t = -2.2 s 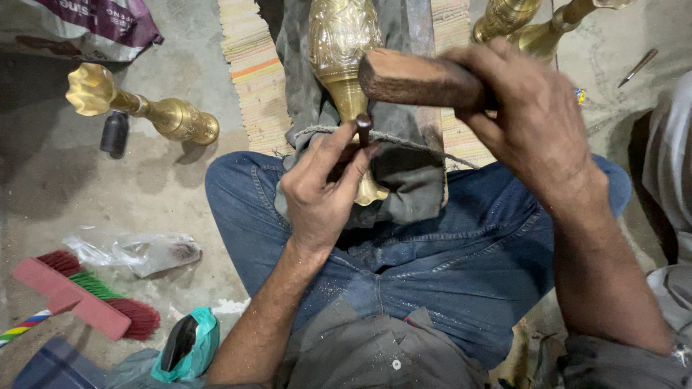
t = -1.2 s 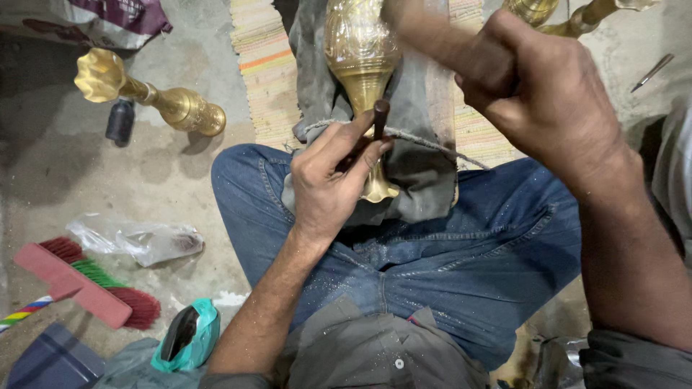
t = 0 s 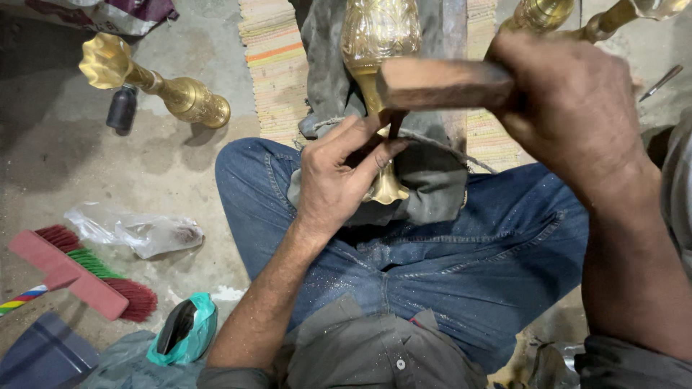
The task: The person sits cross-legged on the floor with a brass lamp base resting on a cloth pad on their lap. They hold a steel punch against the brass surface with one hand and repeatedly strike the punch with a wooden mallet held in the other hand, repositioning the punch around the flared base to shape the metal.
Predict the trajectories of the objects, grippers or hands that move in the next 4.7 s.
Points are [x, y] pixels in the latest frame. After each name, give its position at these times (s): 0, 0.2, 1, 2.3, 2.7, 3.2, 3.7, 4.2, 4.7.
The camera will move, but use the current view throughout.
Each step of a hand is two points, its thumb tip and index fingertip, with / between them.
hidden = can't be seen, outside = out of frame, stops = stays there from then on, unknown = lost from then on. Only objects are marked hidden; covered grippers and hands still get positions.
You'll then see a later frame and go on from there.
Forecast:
wooden mallet: [476, 85] [476, 85] [504, 57] [538, 60] [505, 69] [488, 110] [413, 210] [457, 168] [486, 80]
steel punch: [395, 126] [395, 125] [398, 118] [399, 120] [402, 122] [359, 117] [349, 113] [388, 118] [397, 113]
left hand: [400, 148]/[391, 113] [399, 148]/[391, 113] [399, 149]/[394, 110] [397, 151]/[400, 109] [397, 153]/[400, 109] [370, 140]/[371, 105] [363, 137]/[358, 102] [391, 144]/[391, 103] [397, 144]/[394, 102]
right hand: [486, 93]/[506, 75] [496, 91]/[512, 73] [475, 94]/[499, 82] [484, 99]/[513, 79] [483, 90]/[511, 75] [469, 144]/[490, 106] [422, 224]/[420, 193] [437, 196]/[465, 169] [494, 105]/[508, 65]

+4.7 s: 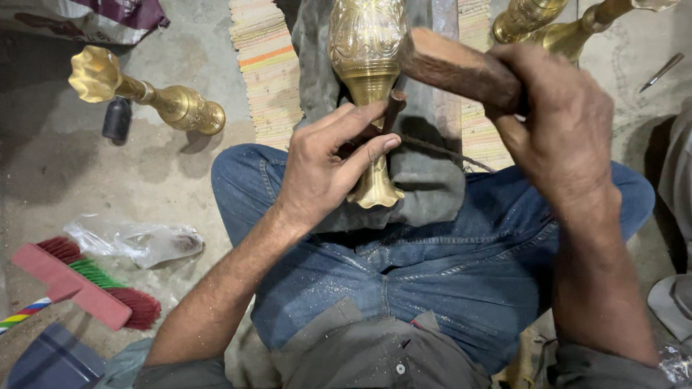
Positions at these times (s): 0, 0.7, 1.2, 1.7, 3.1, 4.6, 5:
wooden mallet: [481, 78] [467, 87] [493, 62] [475, 87] [523, 50] [511, 58] [458, 113]
steel punch: [391, 115] [391, 122] [392, 116] [392, 120] [393, 117] [389, 117] [368, 115]
left hand: [392, 146]/[388, 104] [391, 149]/[385, 110] [391, 148]/[388, 107] [394, 149]/[388, 109] [391, 148]/[392, 104] [384, 147]/[393, 106] [373, 136]/[375, 113]
right hand: [490, 103]/[503, 62] [480, 104]/[501, 74] [482, 101]/[498, 81] [488, 97]/[505, 79] [489, 94]/[510, 60] [493, 98]/[512, 73] [467, 134]/[478, 111]

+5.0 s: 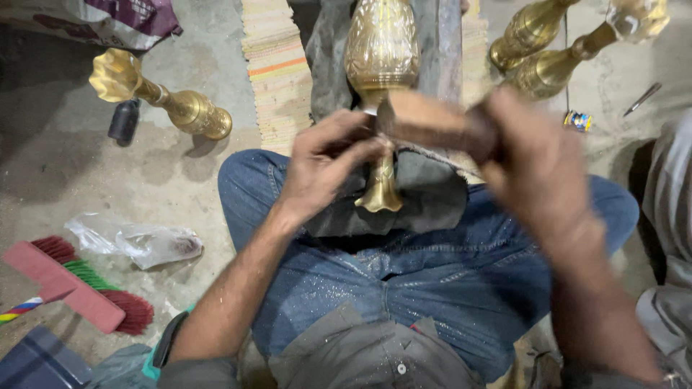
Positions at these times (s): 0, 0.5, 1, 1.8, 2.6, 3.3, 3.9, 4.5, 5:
wooden mallet: [460, 128] [405, 220] [419, 220] [474, 99] [506, 57] [491, 75] [480, 92] [474, 98] [496, 67]
steel punch: [374, 125] [331, 114] [395, 121] [400, 119] [407, 115] stops
left hand: [379, 145]/[381, 124] [347, 136]/[340, 102] [395, 150]/[395, 111] [401, 146]/[392, 112] [405, 145]/[399, 110] [405, 143]/[400, 106] [411, 144]/[399, 111] [408, 149]/[398, 116] [407, 143]/[406, 107]
right hand: [468, 147]/[478, 126] [411, 227]/[405, 201] [426, 233]/[425, 195] [476, 114]/[497, 84] [482, 105]/[503, 66] [475, 98]/[502, 78] [487, 101]/[501, 72] [476, 117]/[489, 85] [478, 87]/[512, 80]

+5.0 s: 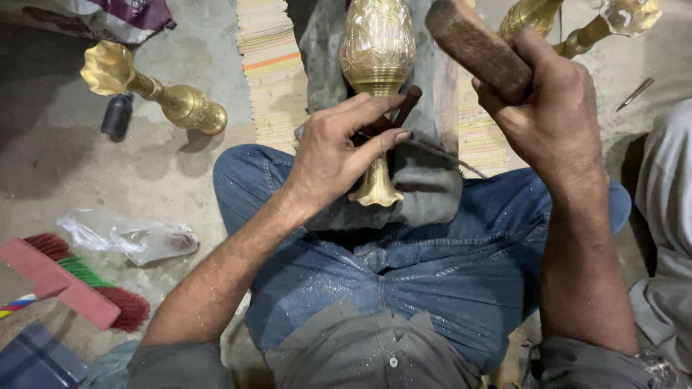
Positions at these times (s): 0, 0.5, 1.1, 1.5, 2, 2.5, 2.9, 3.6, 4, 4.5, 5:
wooden mallet: [492, 61] [472, 91] [514, 52] [472, 81] [488, 65] [503, 61] [536, 51] [549, 59] [516, 70] [465, 171] [401, 226]
steel punch: [404, 109] [402, 111] [402, 110] [402, 111] [401, 114] [403, 113] [404, 114] [402, 115] [402, 116] [339, 100] [382, 127]
left hand: [403, 137]/[402, 101] [403, 138]/[394, 98] [400, 140]/[398, 100] [403, 140]/[398, 99] [400, 143]/[396, 107] [400, 144]/[398, 105] [398, 144]/[398, 106] [399, 144]/[398, 107] [396, 144]/[399, 107] [349, 122]/[346, 88] [387, 153]/[385, 116]
right hand: [474, 81]/[508, 74] [475, 108]/[488, 76] [480, 95]/[496, 73] [476, 99]/[500, 79] [480, 109]/[494, 89] [481, 106]/[495, 93] [489, 83]/[502, 76] [492, 92]/[499, 85] [480, 102]/[505, 77] [432, 177]/[451, 148] [401, 219]/[380, 193]

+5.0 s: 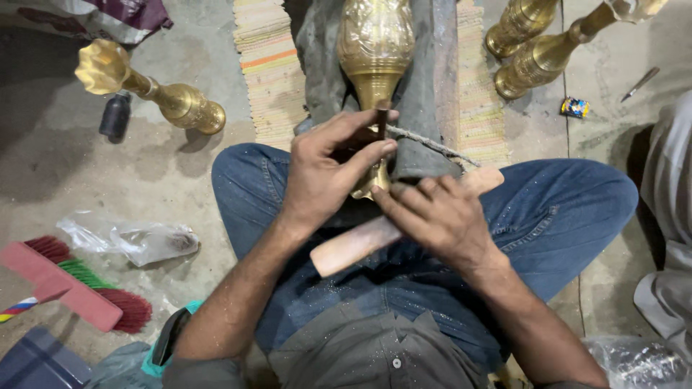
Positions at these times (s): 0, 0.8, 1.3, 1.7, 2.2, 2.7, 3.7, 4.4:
wooden mallet: [402, 223] [489, 60] [483, 75] [507, 58] [505, 57] [461, 94] [511, 66] [518, 69]
steel punch: [382, 122] [395, 118] stops
right hand: [403, 216]/[381, 190] [482, 79]/[506, 56] [477, 104]/[494, 80] [471, 87]/[496, 78] [473, 97]/[492, 103] [472, 110]/[490, 87] [474, 106]/[497, 76] [478, 101]/[490, 91]

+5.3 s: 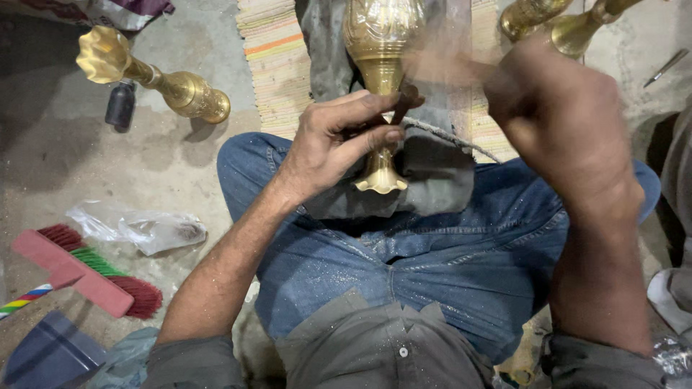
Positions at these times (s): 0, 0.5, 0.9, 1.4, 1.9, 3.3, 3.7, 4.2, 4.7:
wooden mallet: [476, 73] [487, 84] [489, 89] [509, 59] [485, 71] [498, 91] [499, 105] [494, 126] [473, 112]
steel punch: [401, 108] [396, 114] [391, 119] [394, 113] [392, 113] [388, 130] [388, 138] [380, 141] [373, 142]
left hand: [395, 137]/[407, 97] [388, 137]/[400, 99] [386, 133]/[400, 103] [385, 139]/[400, 105] [386, 137]/[402, 101] [384, 151]/[397, 120] [380, 154]/[389, 125] [378, 160]/[382, 139] [375, 146]/[381, 131]
right hand: [492, 97]/[513, 76] [507, 87]/[521, 76] [497, 88]/[520, 76] [491, 85]/[521, 66] [500, 91]/[519, 73] [500, 109]/[516, 90] [517, 109]/[523, 98] [501, 117]/[515, 95] [500, 106]/[508, 92]

